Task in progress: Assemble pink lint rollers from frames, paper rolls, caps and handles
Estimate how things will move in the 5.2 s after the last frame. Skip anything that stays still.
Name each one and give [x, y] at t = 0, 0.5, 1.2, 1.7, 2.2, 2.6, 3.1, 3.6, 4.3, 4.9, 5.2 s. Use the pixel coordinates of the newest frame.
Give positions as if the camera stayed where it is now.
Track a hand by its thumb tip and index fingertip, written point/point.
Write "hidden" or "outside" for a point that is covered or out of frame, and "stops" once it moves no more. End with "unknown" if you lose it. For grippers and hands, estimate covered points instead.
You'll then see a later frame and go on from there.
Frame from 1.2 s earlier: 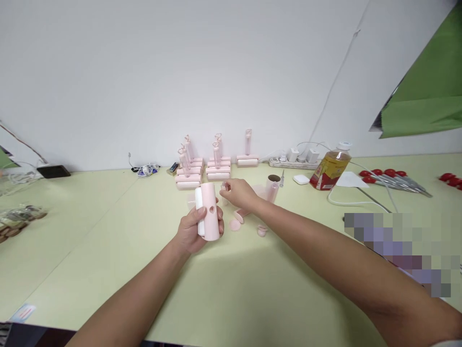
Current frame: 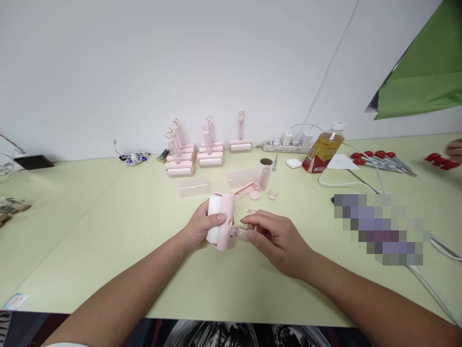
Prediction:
pink roller head with white paper roll: [221, 221] [221, 220] [224, 220] [225, 223] [226, 225] [205, 204] [201, 261] [199, 217] [190, 221] stops
clear pink handle tube: [242, 233] [244, 227] [246, 228] [249, 231] [249, 234] [237, 213] [231, 234] [228, 233] [229, 237] hidden hidden
pink heart-loop handle cap: [252, 211] [252, 211] [252, 211] [252, 211] [252, 211] [252, 211] [252, 211] [254, 212] [239, 239] [240, 245] [239, 245]
left hand: [228, 216]/[228, 214] [231, 219]/[231, 207] [236, 220]/[232, 208] [238, 220]/[233, 207] [239, 223]/[234, 210] [214, 197]/[211, 191] [236, 241]/[230, 238] [219, 241]/[230, 240] [223, 238]/[222, 242] stops
right hand: [247, 232]/[240, 227] [245, 227]/[242, 226] [248, 226]/[242, 223] [256, 219]/[247, 213] [254, 218]/[246, 213] [248, 223]/[241, 214] [236, 233]/[230, 236] [251, 213]/[252, 217] [237, 246]/[254, 251] [238, 250]/[248, 253] [234, 251]/[248, 260]

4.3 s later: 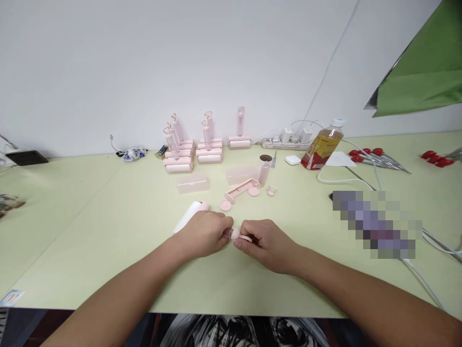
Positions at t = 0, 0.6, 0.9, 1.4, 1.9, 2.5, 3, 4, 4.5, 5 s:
pink roller head with white paper roll: [190, 218] [191, 219] [189, 218] [187, 215] [193, 216] [206, 200] [211, 188] [213, 185] [214, 186] [213, 193]
clear pink handle tube: [229, 233] hidden hidden hidden hidden [235, 210] [239, 203] [238, 203] [217, 175] [194, 168]
pink heart-loop handle cap: [239, 235] [240, 241] [239, 241] [238, 242] [241, 233] [253, 217] [257, 212] [253, 213] [217, 168] [180, 152]
translucent roller cover: [193, 184] [193, 184] [193, 184] [193, 184] [193, 184] [194, 184] [195, 174] [207, 182] [215, 193] [215, 202]
left hand: [222, 235]/[222, 238] [225, 239]/[223, 241] [224, 238]/[222, 241] [223, 238]/[222, 239] [228, 230]/[230, 235] [193, 190]/[193, 174] [194, 179]/[198, 178] [215, 199]/[209, 173] [210, 190]/[205, 178] [199, 188]/[206, 184]
right hand: [237, 242]/[253, 247] [237, 246]/[248, 249] [234, 247]/[247, 256] [229, 249]/[241, 258] [233, 235]/[245, 247] [249, 214]/[257, 227] [253, 209]/[259, 223] [249, 211]/[254, 227] [247, 225]/[244, 211] [252, 199]/[250, 184]

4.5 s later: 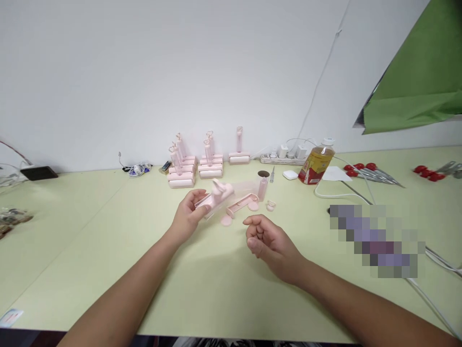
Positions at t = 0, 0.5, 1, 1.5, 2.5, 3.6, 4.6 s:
pink roller head with white paper roll: [215, 200] [214, 207] [218, 214] [238, 204] [266, 153] [240, 158] [240, 159]
clear pink handle tube: [217, 190] [196, 184] [214, 185] [242, 173] [273, 129] [240, 143] [240, 145]
pink heart-loop handle cap: [218, 183] [183, 169] [209, 167] [248, 146] [278, 108] [240, 133] [240, 133]
translucent roller cover: [216, 207] [216, 216] [219, 222] [237, 213] [266, 159] [241, 162] [240, 163]
pink lint roller frame: [239, 155] [239, 155] [239, 155] [239, 155] [239, 155] [220, 163] [243, 201]
white paper roll: [239, 159] [239, 159] [239, 159] [239, 159] [239, 159] [221, 171] [240, 216]
clear pink handle tube: [239, 144] [239, 144] [239, 144] [239, 144] [237, 141] [212, 144] [265, 187]
pink heart-loop handle cap: [240, 132] [240, 132] [240, 132] [240, 132] [238, 131] [209, 119] [285, 166]
translucent roller cover: [239, 162] [239, 162] [239, 162] [239, 162] [239, 162] [220, 172] [239, 221]
left hand: [211, 204]/[206, 192] [201, 202]/[207, 198] [210, 202]/[214, 203] [227, 194]/[225, 201] [245, 142]/[238, 141] [217, 155]/[213, 153] [229, 197]/[220, 185]
right hand: [247, 239]/[243, 225] [250, 213]/[248, 199] [218, 201]/[217, 189] [244, 144]/[250, 159] [266, 136]/[270, 132] [237, 146]/[241, 147] [247, 208]/[245, 212]

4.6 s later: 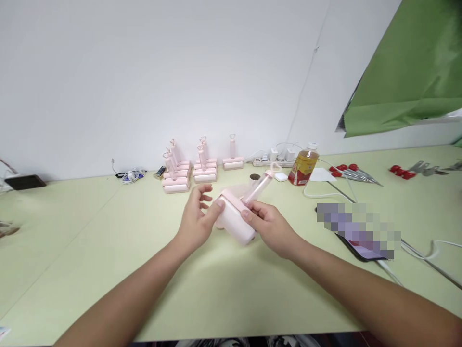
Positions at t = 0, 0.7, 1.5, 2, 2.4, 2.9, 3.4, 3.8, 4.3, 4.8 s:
pink lint roller frame: [237, 204] [231, 233] [232, 240] [234, 245] [234, 246] [234, 258] [242, 250] [245, 240] [244, 244] [247, 252]
white paper roll: [234, 219] [222, 226] [223, 236] [230, 231] [230, 231] [233, 242] [236, 235] [236, 227] [232, 222] [234, 220]
clear pink handle tube: [257, 190] [253, 248] [254, 252] [250, 271] [252, 266] [247, 287] [251, 281] [260, 263] [265, 263] [270, 256]
pink heart-loop handle cap: [274, 170] [277, 264] [282, 268] [269, 298] [273, 292] [264, 330] [266, 324] [283, 291] [290, 287] [299, 270]
translucent roller cover: [232, 224] [218, 225] [196, 208] stops
left hand: [223, 201]/[214, 190] [230, 233]/[229, 224] [196, 212]/[198, 196] [240, 246]/[242, 230] [232, 245]/[241, 233] [234, 260]/[243, 247] [240, 253]/[244, 234] [244, 237]/[240, 221] [239, 229]/[230, 219] [232, 233]/[224, 214]
right hand: [240, 211]/[238, 215] [241, 247]/[239, 242] [243, 251]/[250, 252] [248, 233]/[246, 212] [246, 231]/[246, 218] [245, 246]/[248, 232] [249, 240]/[255, 227] [250, 225]/[251, 216] [252, 221]/[243, 220] [252, 224]/[239, 214]

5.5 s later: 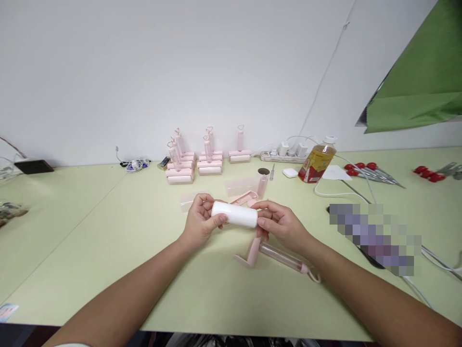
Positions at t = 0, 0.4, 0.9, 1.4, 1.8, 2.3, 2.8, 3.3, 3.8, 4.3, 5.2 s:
pink lint roller frame: [253, 251] [253, 251] [253, 251] [253, 251] [253, 251] [253, 251] [252, 243] [254, 238] [236, 241] [225, 230] [187, 239]
white paper roll: [235, 214] [236, 220] [226, 208] [235, 222] [259, 205] [239, 217] [196, 203] [198, 197] stops
clear pink handle tube: [280, 256] [280, 256] [280, 256] [280, 256] [280, 256] [280, 256] [275, 252] [271, 246] [259, 242] [250, 231] [244, 244]
pink round roll end cap: hidden hidden [247, 224] [243, 228] [240, 232] [235, 237] stops
pink round roll end cap: hidden hidden [202, 204] [215, 212] [228, 216] [233, 216] [238, 215] stops
left hand: [228, 216]/[212, 205] [230, 221]/[213, 209] [220, 204]/[205, 196] [226, 207]/[222, 209] [229, 213]/[229, 216] [226, 210]/[225, 205] [197, 194]/[195, 195] [199, 194]/[198, 188] [247, 232]/[251, 234] [233, 231]/[235, 231] [244, 250]/[249, 240]
right hand: [256, 221]/[251, 212] [258, 228]/[253, 217] [256, 229]/[246, 209] [251, 225]/[247, 218] [271, 202]/[270, 199] [255, 218]/[250, 214] [259, 225]/[259, 230] [273, 256]/[282, 253] [249, 247]/[253, 242] [249, 241]/[254, 241] [244, 251]/[242, 253]

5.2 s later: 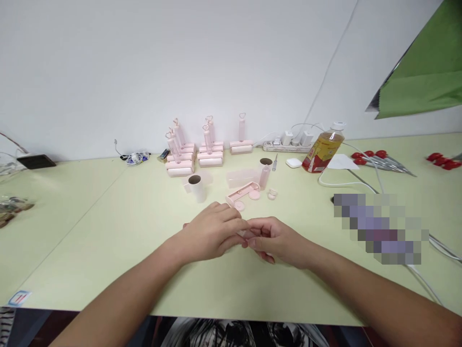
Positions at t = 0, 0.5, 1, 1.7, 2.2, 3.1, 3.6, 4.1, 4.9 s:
white paper roll: [196, 188] [196, 188] [196, 188] [196, 188] [196, 188] [196, 188] [195, 186] [172, 183] [171, 184]
clear pink handle tube: [244, 234] [238, 232] [235, 237] [233, 242] [249, 225] [275, 196] [268, 206] stops
pink heart-loop handle cap: hidden [250, 230] [252, 234] [249, 242] [257, 224] stops
left hand: [245, 241]/[250, 230] [244, 235]/[237, 231] [247, 243]/[242, 237] [249, 254]/[237, 241] [221, 206]/[218, 203] [195, 188]/[195, 189] [202, 191]/[199, 174] [177, 180]/[168, 170] [206, 197]/[209, 181]
right hand: [244, 241]/[243, 243] [246, 229]/[255, 248] [247, 233]/[259, 251] [250, 243]/[259, 257] [256, 221]/[271, 228] [274, 195]/[278, 191] [264, 204]/[266, 197] [273, 197]/[273, 194] [259, 236]/[253, 235]

